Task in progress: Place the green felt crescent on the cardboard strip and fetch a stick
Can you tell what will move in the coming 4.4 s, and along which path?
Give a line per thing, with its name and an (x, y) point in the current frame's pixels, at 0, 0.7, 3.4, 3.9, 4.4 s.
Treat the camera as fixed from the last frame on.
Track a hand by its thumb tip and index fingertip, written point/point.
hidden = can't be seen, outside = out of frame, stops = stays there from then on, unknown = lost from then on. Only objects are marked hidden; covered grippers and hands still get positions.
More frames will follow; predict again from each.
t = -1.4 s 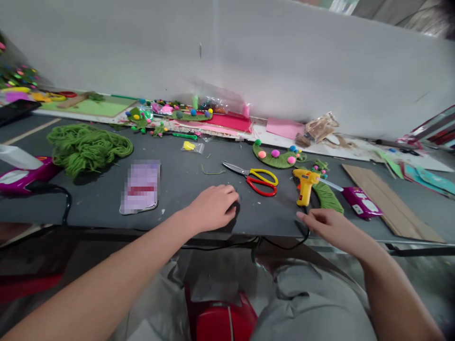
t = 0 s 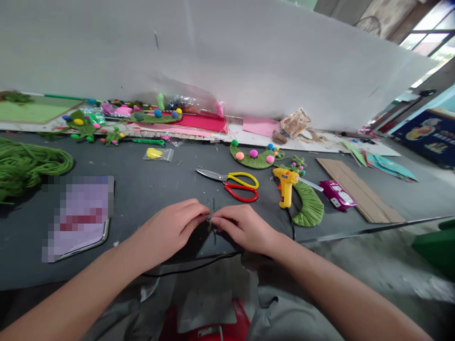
brown cardboard strip: (358, 189) (358, 189) (34, 138) (148, 259) (172, 254)
left hand: (202, 215)/(208, 218) (196, 216)/(202, 222) (44, 181)/(32, 150) (121, 253)/(117, 207) (147, 244)/(150, 217)
right hand: (213, 221)/(211, 230) (212, 221)/(213, 226) (202, 194)/(205, 196) (217, 170)/(218, 176) (244, 192)/(239, 188)

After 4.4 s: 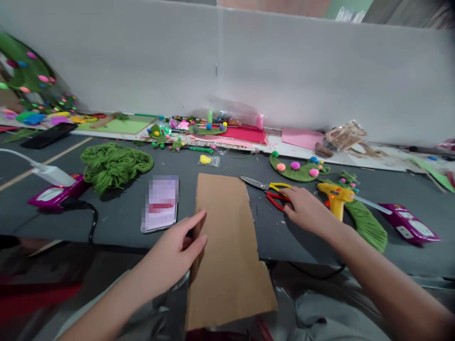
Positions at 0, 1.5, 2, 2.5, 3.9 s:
brown cardboard strip: (226, 246) (247, 214) stops
scissors with red and yellow handles: (272, 191) (278, 199) (277, 198) (277, 200) (276, 202)
left hand: (210, 233)/(206, 212) (262, 261)/(256, 213) (262, 256)/(256, 210) (260, 256)/(256, 209) (206, 131)/(202, 125)
right hand: (286, 202)/(280, 197) (283, 206)/(293, 207) (281, 205)/(292, 206) (281, 205)/(291, 208) (283, 204)/(281, 207)

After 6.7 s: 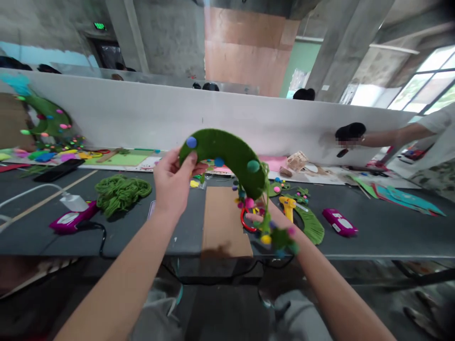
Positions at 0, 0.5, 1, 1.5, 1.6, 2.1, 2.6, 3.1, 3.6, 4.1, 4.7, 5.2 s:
green crescent with pom-poms and hanging stars: (231, 153) (231, 188) (238, 185) (228, 185) (222, 190) (211, 180) (211, 166) (257, 190) (251, 171) (232, 179) (219, 188) (220, 189)
left hand: (198, 152)/(193, 147) (199, 180)/(199, 178) (211, 186)/(209, 184) (227, 192)/(229, 191) (223, 189)/(229, 189) (210, 185)/(215, 181) (213, 192)/(217, 179) (238, 219)/(244, 194) (230, 214)/(226, 204) (226, 224)/(227, 218) (221, 222)/(216, 211) (218, 227)/(224, 227)
right hand: (246, 216)/(248, 194) (245, 211)/(241, 215) (242, 196)/(240, 194) (229, 207)/(226, 197) (223, 214)/(221, 194) (223, 223)/(229, 195) (233, 210)/(235, 202) (245, 193)/(244, 188) (245, 178)/(241, 175) (230, 186)/(230, 185) (221, 189)/(222, 183) (228, 188)/(228, 183)

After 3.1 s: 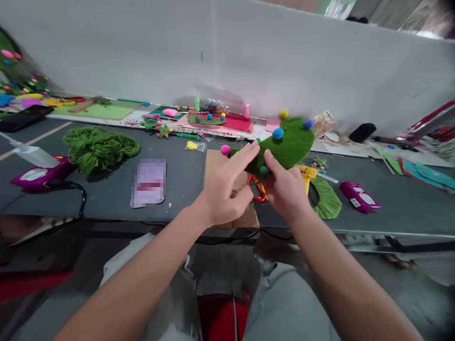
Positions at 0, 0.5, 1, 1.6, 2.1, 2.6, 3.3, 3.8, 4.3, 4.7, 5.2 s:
green crescent with pom-poms and hanging stars: (284, 147) (279, 114) (241, 135) (222, 150) (223, 151) (219, 156) stops
yellow pencil with purple dots: hidden hidden hidden hidden hidden hidden hidden hidden (190, 83) (245, 158) (240, 164)
left hand: (251, 187)/(263, 153) (238, 180)/(232, 168) (231, 192)/(232, 185) (223, 190)/(218, 177) (220, 195)/(227, 196) (215, 205)/(222, 203) (210, 199)/(224, 193) unknown
right hand: (263, 151)/(260, 146) (264, 130)/(258, 127) (237, 146)/(237, 146) (225, 150)/(226, 144) (233, 151)/(233, 146) (229, 158)/(232, 149) (197, 109)/(197, 108) (190, 114)/(193, 112) (191, 99)/(190, 99) (234, 165)/(241, 161) (242, 154)/(232, 166)

